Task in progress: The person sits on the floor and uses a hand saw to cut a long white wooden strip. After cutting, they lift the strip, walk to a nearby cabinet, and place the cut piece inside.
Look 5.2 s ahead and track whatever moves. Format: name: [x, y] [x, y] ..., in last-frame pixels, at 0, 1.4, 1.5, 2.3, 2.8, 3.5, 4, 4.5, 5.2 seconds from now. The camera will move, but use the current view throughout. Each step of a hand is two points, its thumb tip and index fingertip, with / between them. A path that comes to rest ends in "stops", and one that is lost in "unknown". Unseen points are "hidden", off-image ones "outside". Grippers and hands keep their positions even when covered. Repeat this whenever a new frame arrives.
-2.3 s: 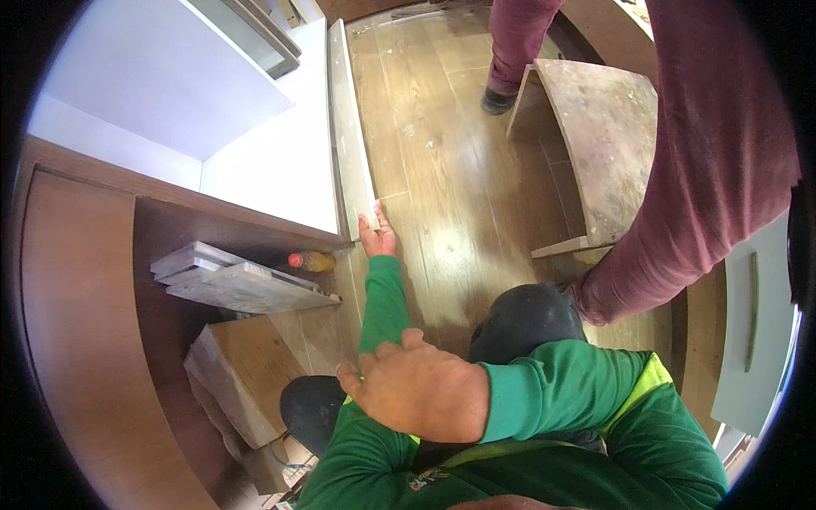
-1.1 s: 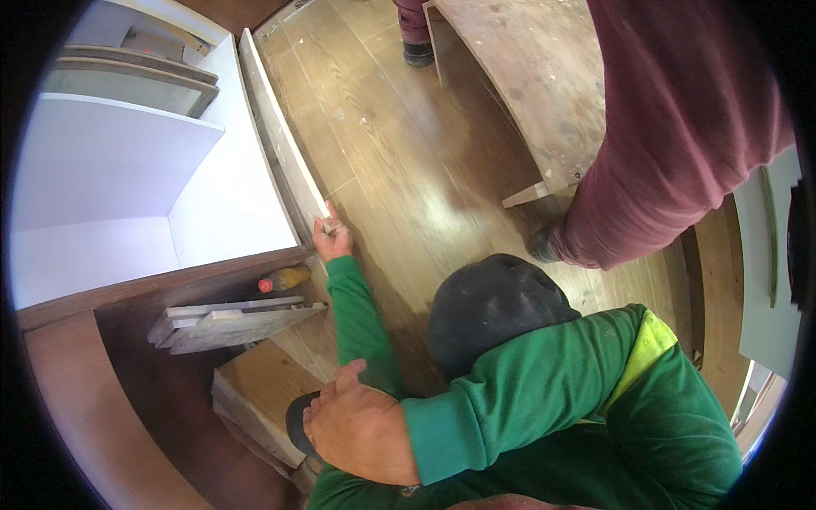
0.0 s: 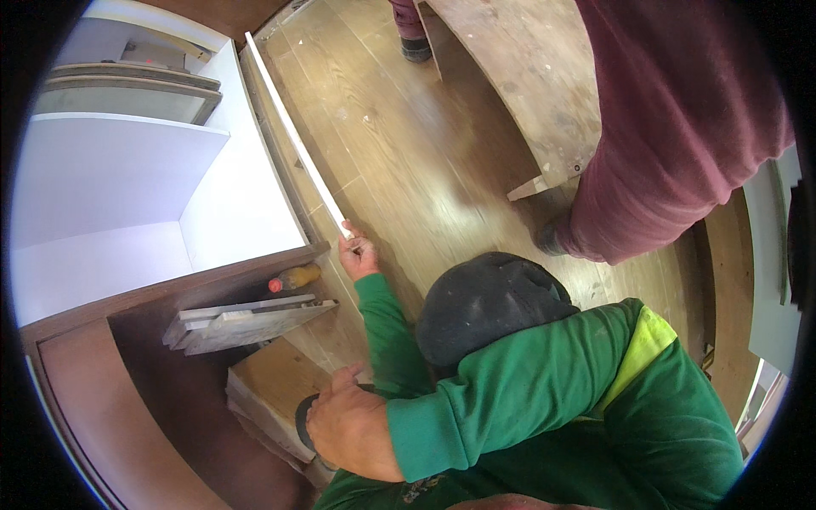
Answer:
long white wooden strip: [294, 138] [274, 141] [271, 143] [273, 133] [263, 157] [256, 149] [260, 155] [268, 160] [273, 159]
left hand: [337, 236]/[343, 223] [345, 226]/[345, 211] [344, 227]/[344, 212] [339, 228]/[344, 212] [315, 230]/[324, 208] [315, 221]/[320, 211] [332, 236]/[344, 224] [348, 225]/[361, 211] [336, 215]/[348, 203]
right hand: [349, 440]/[338, 416] [352, 412]/[325, 389] [352, 412]/[325, 389] [354, 403]/[326, 376] [357, 406]/[329, 384] [375, 415]/[329, 384] [374, 415]/[331, 385] [375, 410]/[327, 382] [378, 405]/[329, 368]

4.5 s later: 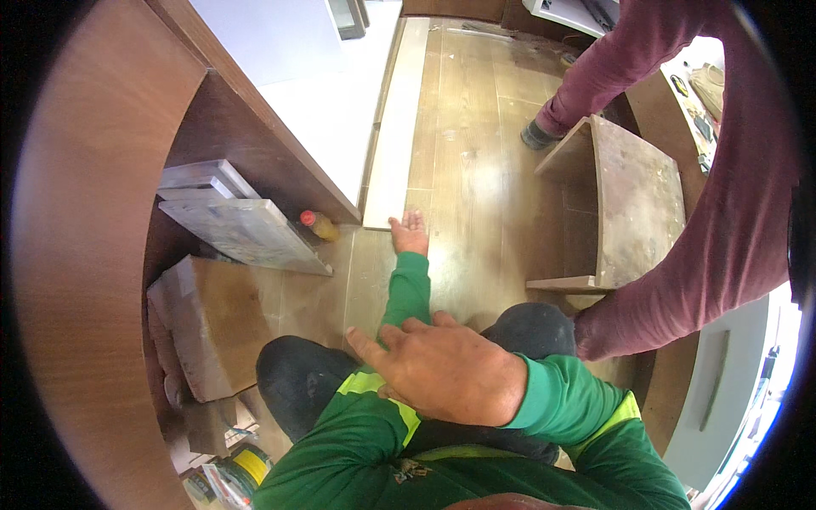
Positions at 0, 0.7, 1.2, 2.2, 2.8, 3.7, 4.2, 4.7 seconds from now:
long white wooden strip: [399, 120] [404, 123] [411, 118] [405, 137] [406, 141] [405, 117] stops
left hand: [389, 218]/[402, 217] [388, 203]/[398, 202] [399, 191]/[406, 191] [392, 206]/[409, 218] [384, 208]/[395, 212] [398, 234]/[405, 242] [384, 215]/[388, 217] [380, 204]/[388, 210]
right hand: [398, 383]/[366, 332] [413, 377]/[384, 320] [434, 371]/[412, 312] [416, 356]/[390, 310] [409, 339]/[382, 301] [377, 383]/[351, 352] [370, 381]/[352, 354] [393, 371]/[370, 334]

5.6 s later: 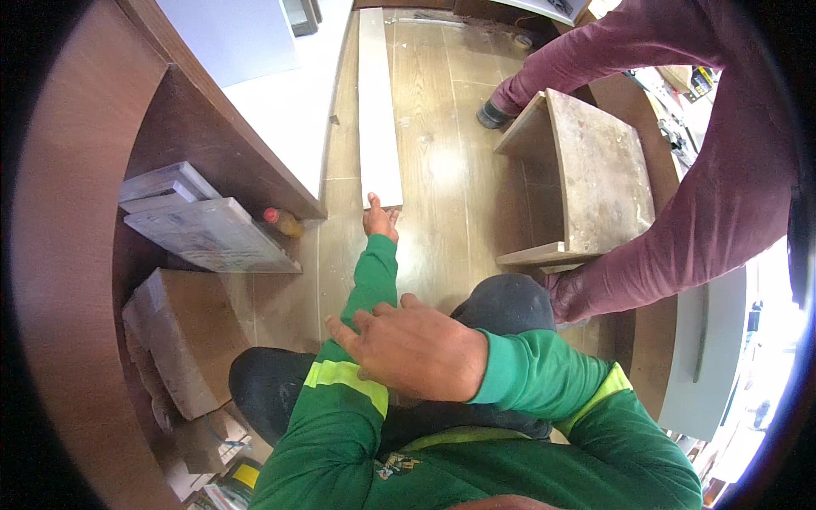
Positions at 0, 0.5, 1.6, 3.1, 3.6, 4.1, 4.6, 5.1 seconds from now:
long white wooden strip: [375, 102] [361, 118] [350, 108] [329, 136] [328, 138] [329, 140] [335, 144] [335, 144]
left hand: [371, 193]/[380, 200] [356, 232]/[362, 221] [341, 215]/[351, 207] [320, 239]/[323, 229] [320, 240]/[324, 229] [322, 238]/[325, 230] [350, 262]/[377, 237] [369, 304]/[391, 304]
right hand: [374, 366]/[344, 322] [353, 372]/[331, 330] [365, 365]/[344, 318] [345, 349]/[320, 318] [342, 344]/[322, 320] [338, 344]/[321, 319] [350, 349]/[330, 322] [422, 369]/[428, 334]

